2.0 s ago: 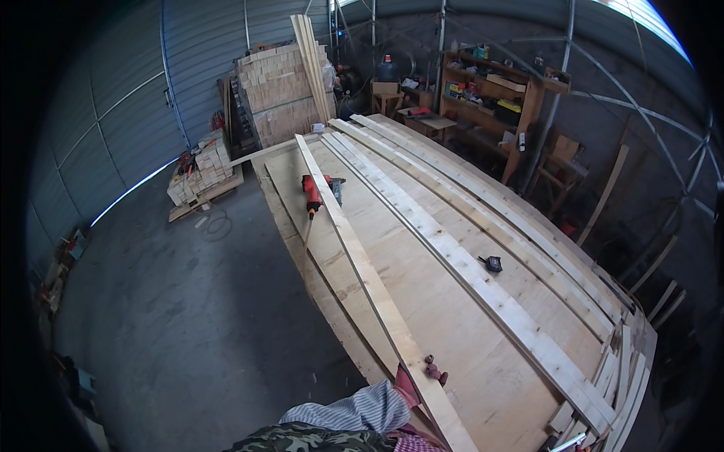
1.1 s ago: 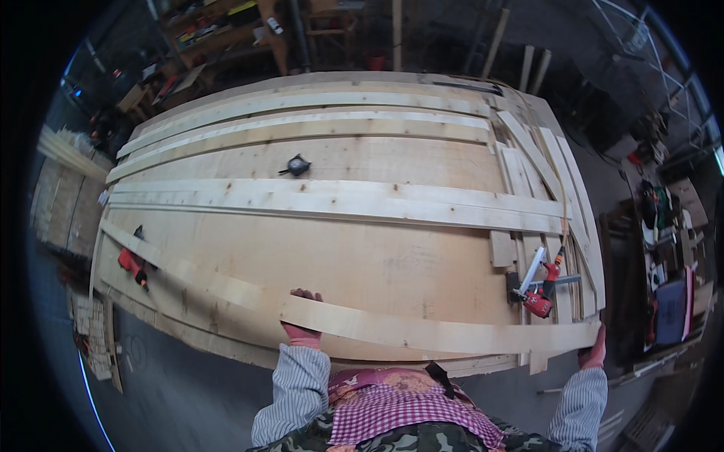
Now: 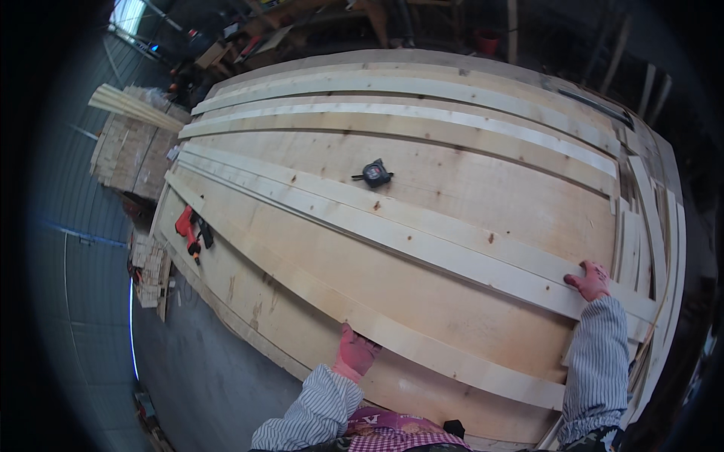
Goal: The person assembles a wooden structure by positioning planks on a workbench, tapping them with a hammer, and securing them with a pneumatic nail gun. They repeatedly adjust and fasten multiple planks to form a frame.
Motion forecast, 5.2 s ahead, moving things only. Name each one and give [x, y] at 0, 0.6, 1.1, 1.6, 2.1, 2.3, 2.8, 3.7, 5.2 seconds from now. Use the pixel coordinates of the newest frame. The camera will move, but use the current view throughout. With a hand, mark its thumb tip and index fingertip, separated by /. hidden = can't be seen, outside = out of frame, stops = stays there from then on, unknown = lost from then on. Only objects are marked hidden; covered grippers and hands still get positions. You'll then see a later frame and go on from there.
long pale wooden plank: [339, 307] [305, 300] [294, 285] [292, 289] [297, 296] [295, 298] [292, 291] [293, 295] [305, 292]
knotty pale wooden plank: [379, 206] [316, 199] [304, 227] [299, 264] [302, 286] [304, 286] [290, 294] [283, 307] [294, 310]
left hand: [343, 321]/[366, 313] [343, 331]/[362, 322] [349, 324]/[367, 318] [350, 329]/[366, 327] [344, 332]/[356, 343] [333, 338]/[346, 349] [312, 313]/[329, 313] [322, 336]/[333, 329] [353, 352]/[364, 362]
right hand: [569, 279]/[583, 265] [606, 304]/[619, 303] [553, 389]/[558, 391] [525, 401]/[531, 401] [515, 408]/[523, 411] [513, 406]/[523, 405] [509, 405]/[521, 402] [522, 421]/[531, 424] [495, 399]/[501, 366]

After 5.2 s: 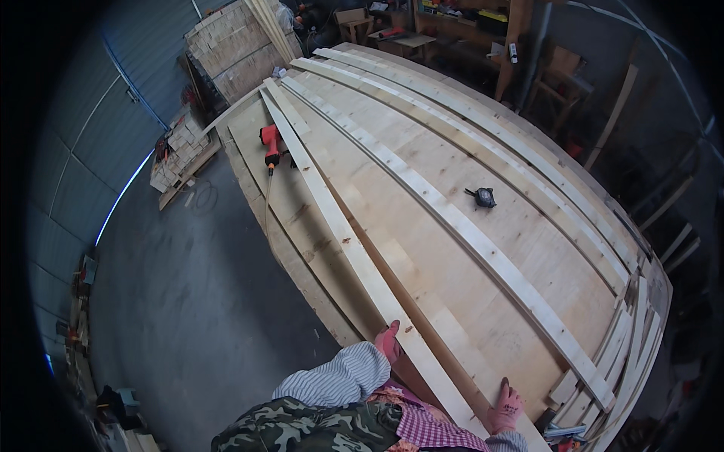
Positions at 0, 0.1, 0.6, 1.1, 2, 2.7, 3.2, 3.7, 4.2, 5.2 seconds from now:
long pale wooden plank: [390, 251] [393, 246] [479, 283] [498, 319] [384, 264] [342, 225] [315, 237] [303, 237] [347, 320] [375, 334]
knotty pale wooden plank: [362, 262] [364, 266] [393, 311] [404, 322] [370, 269] [328, 232] [303, 244] [295, 244] hidden hidden
left hand: [395, 322]/[398, 336] [394, 320]/[399, 333] [392, 309]/[407, 314] [391, 298]/[403, 303] [393, 308]/[417, 311] [353, 235]/[365, 239] [330, 253]/[339, 249] [326, 266]/[338, 261] [310, 264]/[330, 269] [340, 291]/[348, 300]
right hand: [489, 408]/[508, 379] [501, 408]/[513, 379] [564, 393]/[572, 356] [561, 399]/[567, 364] [478, 441]/[505, 405] outside/[491, 430] outside/[489, 423] [446, 442]/[466, 416] [417, 418]/[427, 398] [437, 420]/[450, 397]

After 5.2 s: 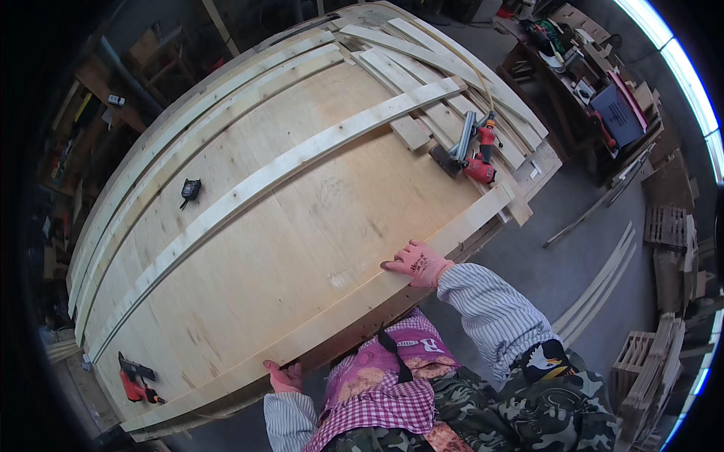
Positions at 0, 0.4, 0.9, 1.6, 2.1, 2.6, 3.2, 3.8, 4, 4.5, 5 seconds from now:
long pale wooden plank: [317, 328] [311, 333] [262, 361] [228, 298] [228, 298] [228, 298] [273, 370] [239, 374] [223, 356] [225, 348] [253, 332]
large red pneumatic nail gun: [138, 383] [138, 383] [138, 383] [138, 383] [138, 383] [138, 383] [138, 383] [138, 391] [150, 401] [161, 397] [202, 449]
left hand: [261, 361]/[274, 353] [274, 372]/[288, 366] [354, 428]/[360, 420] outside outside outside/[188, 451] [173, 416]/[163, 405] [149, 416]/[141, 403] [138, 403]/[132, 391] [135, 397]/[130, 384] [153, 400]/[146, 383]
right hand: [411, 281]/[383, 266] [408, 276]/[385, 262] [410, 279]/[380, 253] [345, 393]/[334, 378] [284, 410]/[279, 396] [244, 412]/[246, 403] [223, 414]/[224, 402] [219, 428]/[223, 429] [217, 423]/[211, 413] [170, 402]/[171, 396] outside

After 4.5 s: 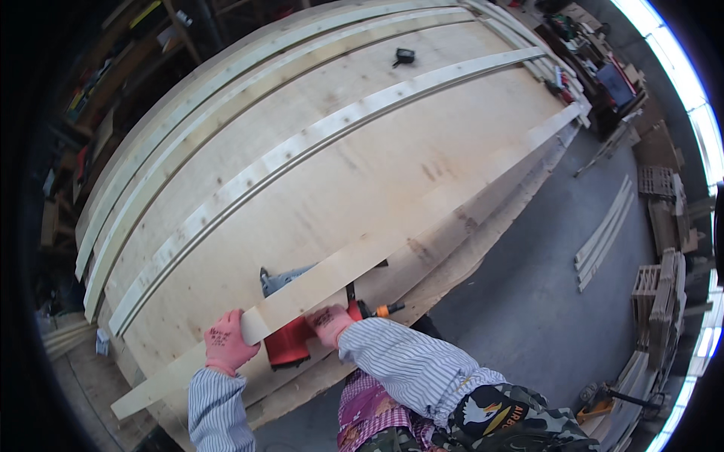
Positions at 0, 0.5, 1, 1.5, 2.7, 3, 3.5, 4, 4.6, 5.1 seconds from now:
long pale wooden plank: [407, 224] [439, 200] [471, 177] [528, 157] [528, 157] [528, 157] [528, 157] [533, 160] [530, 166] [547, 139]
knotty pale wooden plank: hidden [447, 211] [479, 186] [517, 162] [517, 162] [517, 162] [517, 162] [521, 163] [517, 169] [537, 143]
large red pneumatic nail gun: [311, 322] [456, 342] [544, 341] [554, 332] [606, 146] [578, 78] [545, 60] stops
left hand: [255, 339]/[242, 316] [273, 347]/[257, 319] [317, 337]/[279, 309] [506, 257]/[498, 225] [544, 156]/[530, 149] [567, 159]/[556, 151] [567, 163]/[557, 170] [544, 150]/[536, 172] [538, 150]/[531, 167] [562, 141]/[553, 125]
right hand: [321, 329]/[319, 322] [458, 370]/[457, 351] [533, 362]/[533, 357] [543, 350]/[542, 348] [612, 158]/[611, 156] [586, 87]/[584, 82] [558, 68]/[557, 62] [573, 115]/[571, 110] [573, 122]/[570, 119] [572, 120]/[568, 118]

